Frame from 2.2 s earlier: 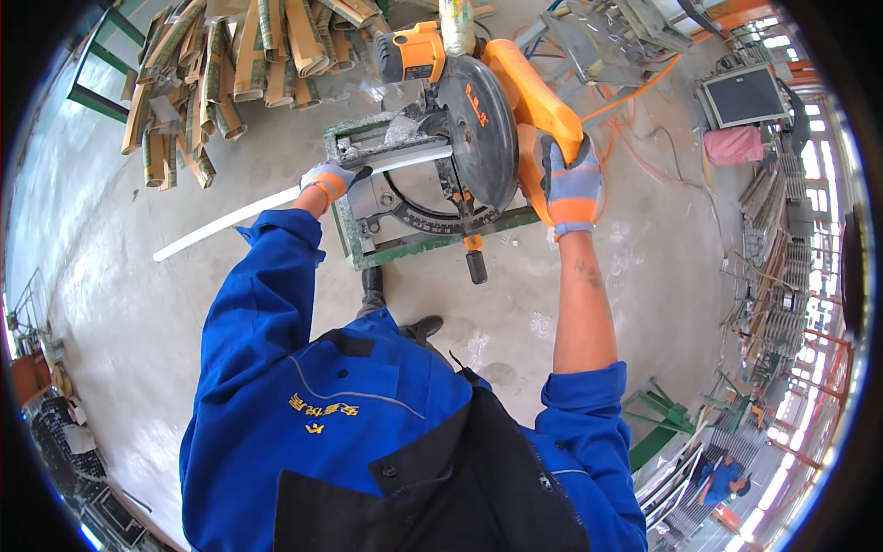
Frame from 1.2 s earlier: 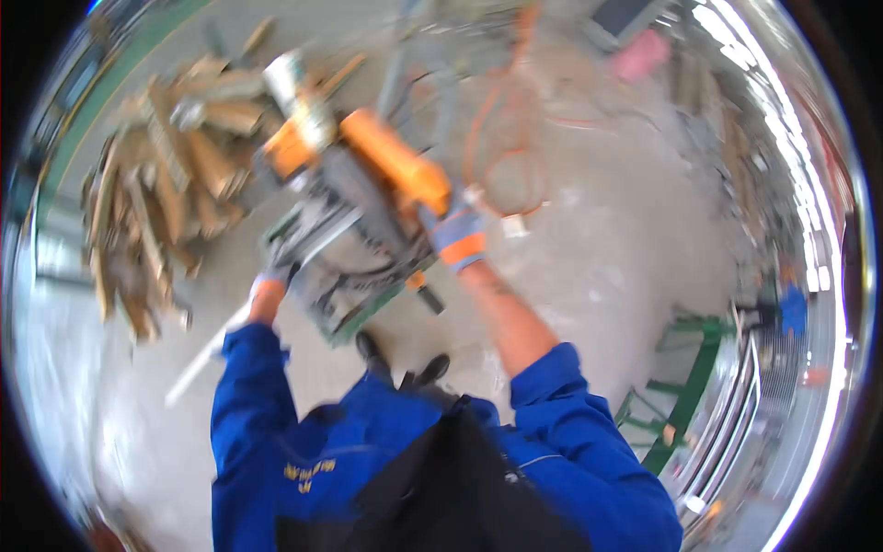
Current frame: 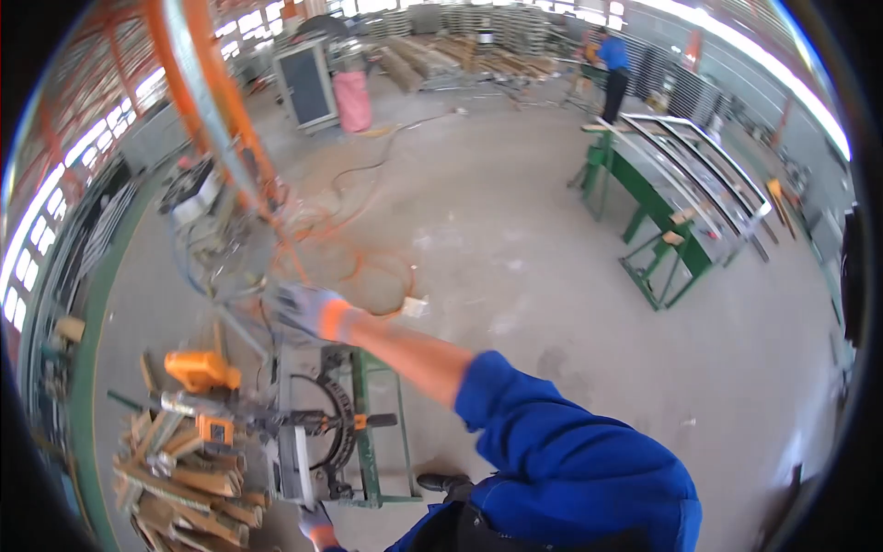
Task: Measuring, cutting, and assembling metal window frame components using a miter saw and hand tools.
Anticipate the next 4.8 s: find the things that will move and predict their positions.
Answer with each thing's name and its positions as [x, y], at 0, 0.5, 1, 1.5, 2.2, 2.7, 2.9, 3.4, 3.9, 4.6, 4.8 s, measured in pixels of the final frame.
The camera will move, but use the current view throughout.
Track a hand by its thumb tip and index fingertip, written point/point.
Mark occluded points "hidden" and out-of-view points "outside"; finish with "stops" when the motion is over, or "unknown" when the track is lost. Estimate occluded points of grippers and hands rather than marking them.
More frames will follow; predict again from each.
short white metal strip with printed film: [305, 483] [408, 410] [485, 328] [677, 319] [685, 289] [710, 283] [715, 266] [725, 251] [722, 229] stops
left hand: [316, 501]/[305, 504] [398, 439]/[391, 430] [490, 322]/[492, 321] [679, 321]/[681, 323] [703, 270]/[699, 271] [714, 260]/[712, 256] [704, 242]/[703, 233] [693, 229]/[692, 217] [698, 240]/[695, 234] [708, 245]/[704, 241] [708, 247]/[705, 243]
right hand: [281, 319]/[282, 297] [579, 462]/[581, 475] [622, 435]/[616, 443] [641, 446]/[647, 460] [706, 358]/[705, 369] [724, 335]/[722, 347] [738, 308]/[738, 320] [749, 273]/[752, 281] [737, 227]/[738, 223] [729, 222]/[728, 219] [729, 222]/[728, 220]

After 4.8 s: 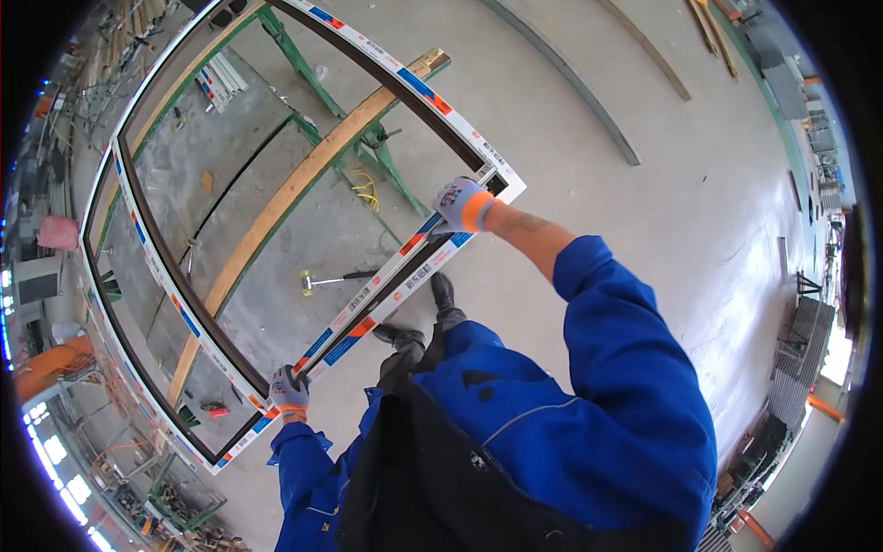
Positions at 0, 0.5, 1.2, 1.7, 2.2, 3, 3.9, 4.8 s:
short white metal strip with printed film: [389, 270] [387, 278] [395, 297] [391, 297] [393, 293] [369, 342] [352, 346] [343, 382]
yellow-faced mallet with black grip: [338, 279] [338, 279] [338, 279] [338, 279] [338, 279] [338, 279] [338, 279] [314, 298]
left hand: [299, 376]/[290, 370] [330, 362]/[308, 339] [369, 342]/[341, 317] [376, 337]/[344, 314] [369, 337]/[341, 319] [393, 323]/[366, 308] [402, 302]/[379, 290] [410, 304]/[388, 295]
right hand: [435, 232]/[448, 208] [439, 235]/[450, 217] [463, 255]/[446, 222] [492, 235]/[471, 195] [489, 231]/[488, 203] [477, 248]/[459, 212] [460, 260]/[447, 230] [342, 288]/[324, 288]

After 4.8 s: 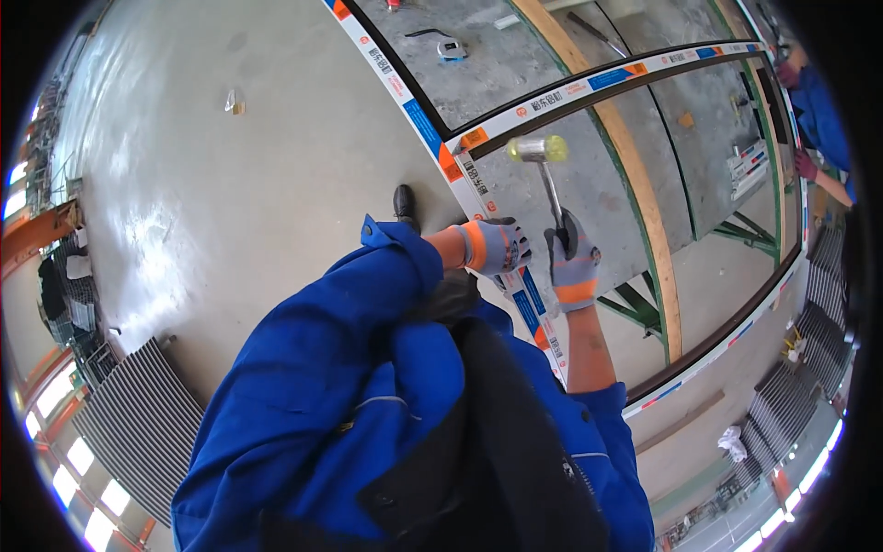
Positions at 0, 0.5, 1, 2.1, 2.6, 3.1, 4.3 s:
short white metal strip with printed film: [521, 273] [517, 278] [523, 278] [493, 244] stops
yellow-faced mallet with black grip: [550, 190] [505, 192] [534, 201] [584, 206] stops
left hand: [504, 276]/[518, 256] [508, 267]/[510, 256] [513, 266]/[518, 256] [411, 207]/[420, 191] [285, 167]/[282, 161] [253, 222]/[252, 226] [365, 79]/[373, 81]
right hand: [557, 233]/[563, 213] [534, 234]/[538, 208] [546, 244]/[541, 228] [538, 198]/[546, 193] [425, 122]/[452, 98] outside [389, 154]/[382, 161]

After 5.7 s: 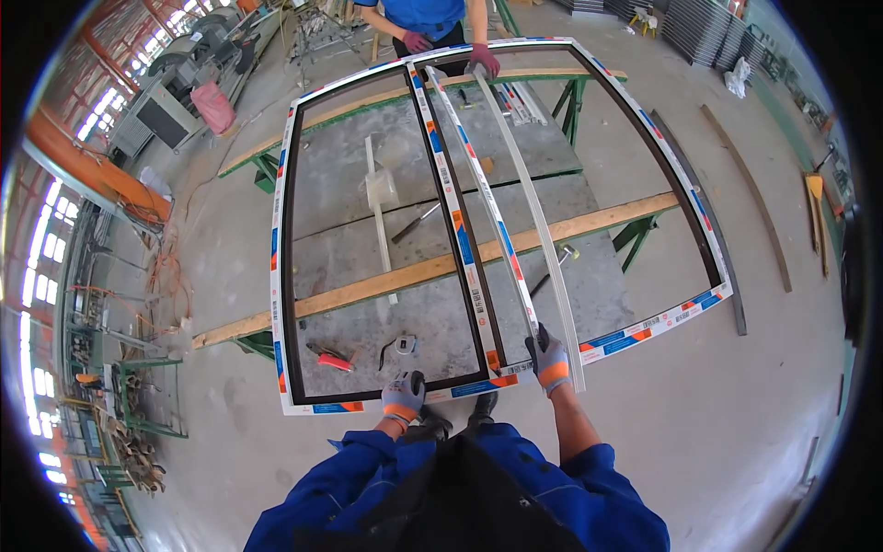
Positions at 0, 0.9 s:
long white metal strip with printed film: [490, 203] [471, 171]
right hand: [531, 341]/[539, 326] [513, 309]/[522, 294]

